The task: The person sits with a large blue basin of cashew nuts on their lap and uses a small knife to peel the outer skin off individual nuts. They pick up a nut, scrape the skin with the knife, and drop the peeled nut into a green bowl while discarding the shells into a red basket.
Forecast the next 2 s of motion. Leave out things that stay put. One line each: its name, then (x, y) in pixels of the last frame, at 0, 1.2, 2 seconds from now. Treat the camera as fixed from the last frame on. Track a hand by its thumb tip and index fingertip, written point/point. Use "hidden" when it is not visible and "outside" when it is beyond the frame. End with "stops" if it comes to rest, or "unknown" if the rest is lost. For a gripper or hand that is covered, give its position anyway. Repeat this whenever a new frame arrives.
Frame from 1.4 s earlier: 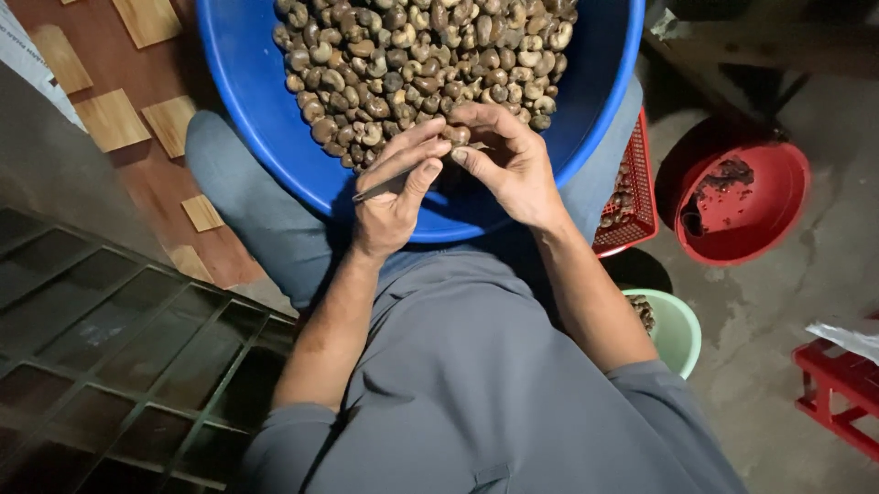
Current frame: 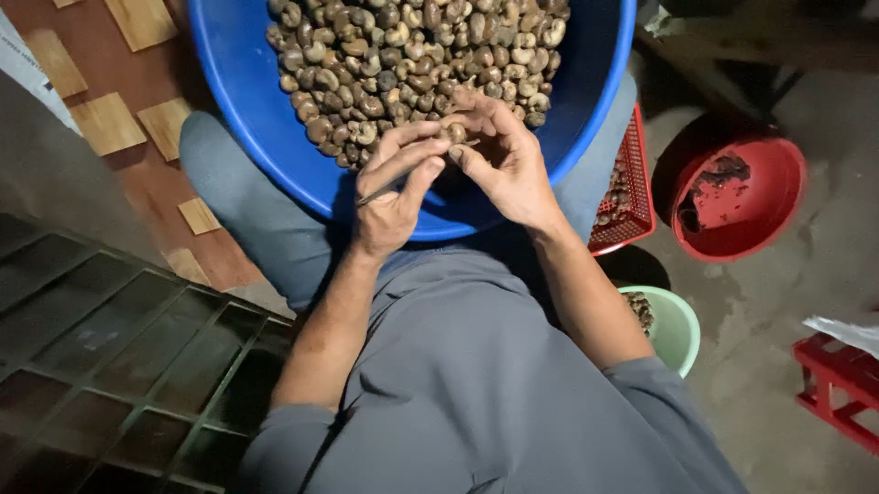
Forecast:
small peeling knife: (391, 185) (387, 176) (380, 161)
left hand: (440, 158)/(446, 141) (423, 156)/(432, 141) (411, 146)/(425, 127)
right hand: (453, 145)/(459, 94) (648, 197)/(655, 180) (461, 122)/(463, 98)

